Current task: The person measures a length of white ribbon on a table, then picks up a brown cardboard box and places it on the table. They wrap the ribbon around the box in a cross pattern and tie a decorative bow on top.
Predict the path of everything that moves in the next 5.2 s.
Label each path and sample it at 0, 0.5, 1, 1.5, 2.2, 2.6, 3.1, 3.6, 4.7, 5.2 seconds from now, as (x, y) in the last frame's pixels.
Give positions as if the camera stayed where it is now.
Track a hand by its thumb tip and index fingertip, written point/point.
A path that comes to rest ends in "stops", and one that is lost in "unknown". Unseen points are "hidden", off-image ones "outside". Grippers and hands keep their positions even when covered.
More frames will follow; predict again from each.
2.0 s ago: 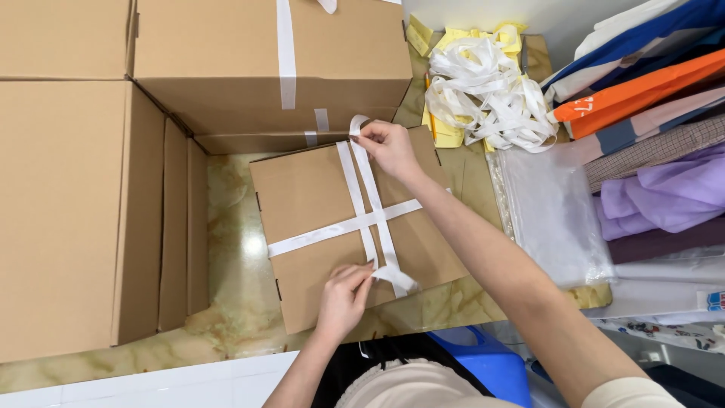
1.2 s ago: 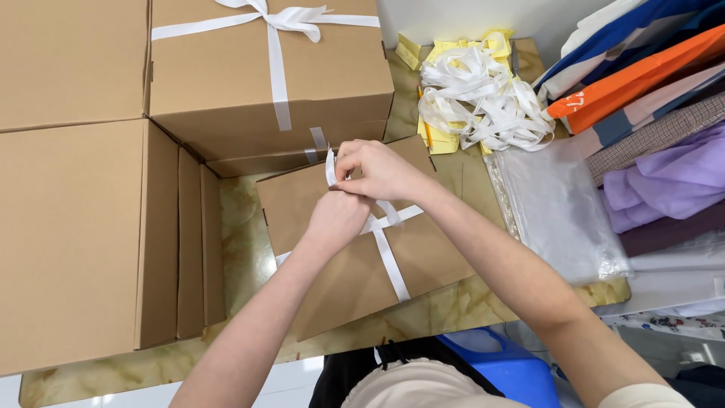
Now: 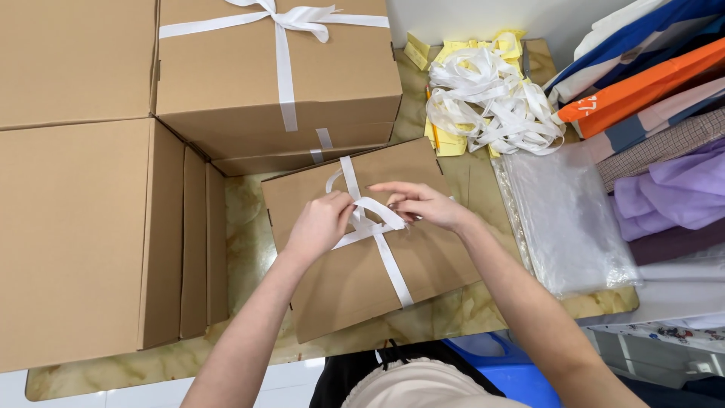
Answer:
white ribbon: (367, 222) (363, 224) (364, 231) (362, 236) (364, 233) (360, 232) (357, 234) (357, 234) (347, 232) (352, 238)
left hand: (349, 208)/(348, 214) (347, 212)/(349, 217) (328, 225)/(332, 229) (326, 276)/(321, 269) (351, 243)/(337, 234) (349, 240)/(342, 236) (339, 232)/(337, 230) (343, 230)/(346, 233) (339, 219)/(335, 242) (352, 217)/(355, 237)
right hand: (396, 209)/(373, 190) (378, 208)/(367, 197) (373, 202)/(377, 207) (370, 208)/(374, 211) (372, 206)/(373, 210) (367, 208)/(368, 211) (365, 207)/(365, 211) (362, 207)/(362, 210) (337, 198)/(336, 201) (374, 235)/(365, 234)

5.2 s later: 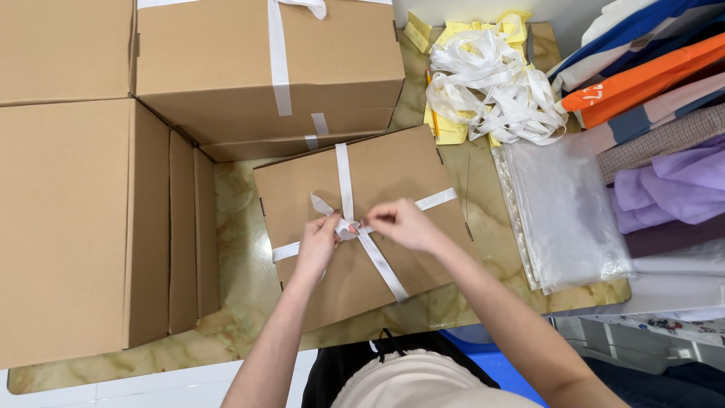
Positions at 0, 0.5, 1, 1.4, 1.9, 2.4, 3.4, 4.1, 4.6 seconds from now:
white ribbon: (350, 229) (357, 225) (356, 229) (364, 228) (368, 223) (364, 223) (364, 222) (355, 218) (358, 218)
left hand: (350, 207)/(353, 227) (354, 216)/(360, 229) (361, 224)/(358, 234) (357, 221)/(355, 233) (350, 229)/(341, 238) (321, 227)/(317, 240) (337, 210)/(327, 228) (342, 222)/(335, 218) (374, 225)/(364, 212)
right hand: (372, 225)/(363, 225) (368, 233)/(351, 208) (362, 229)/(352, 227) (382, 223)/(385, 230) (411, 212)/(425, 223) (441, 216)/(446, 223) (403, 200)/(406, 183) (348, 218)/(344, 224) (356, 217)/(354, 217)

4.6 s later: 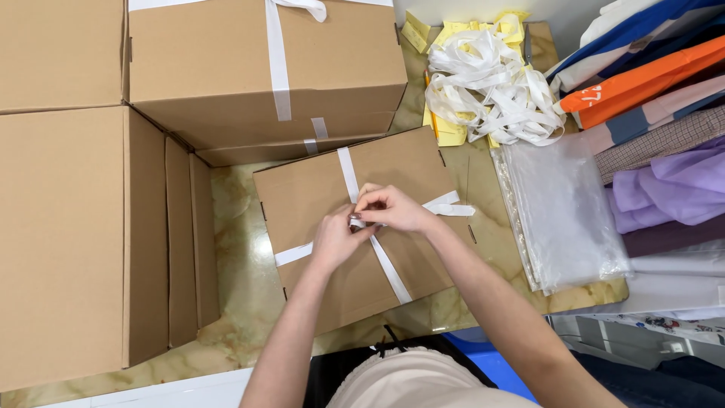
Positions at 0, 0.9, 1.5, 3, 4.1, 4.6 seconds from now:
left hand: (376, 229)/(365, 216) (373, 207)/(372, 236) (356, 205)/(374, 218) (348, 204)/(345, 229) (368, 209)/(361, 213) (355, 219)/(358, 221)
right hand: (358, 221)/(356, 221) (405, 220)/(409, 217) (380, 203)/(376, 204) (379, 213)/(375, 225) (371, 230)/(371, 220) (367, 230)/(371, 210)

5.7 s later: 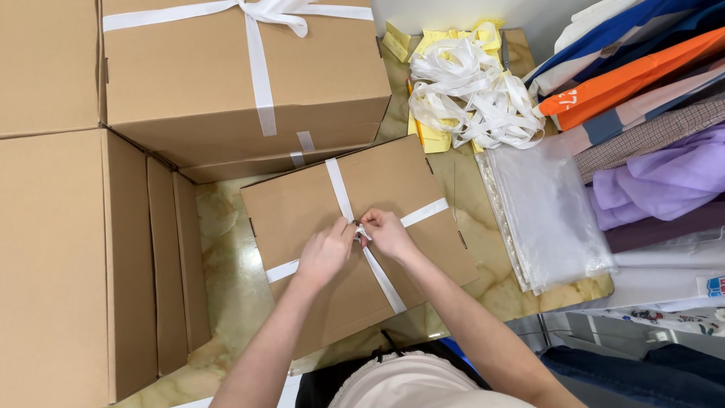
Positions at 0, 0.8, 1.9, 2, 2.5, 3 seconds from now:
left hand: (349, 237)/(350, 232) (352, 230)/(349, 239) (345, 236)/(353, 232) (343, 234)/(351, 233) (338, 242)/(338, 245) (330, 243)/(334, 245)
right hand: (362, 226)/(358, 228) (357, 231)/(357, 215) (369, 239)/(374, 241) (370, 238)/(375, 241) (379, 240)/(385, 242) (387, 237)/(391, 240)

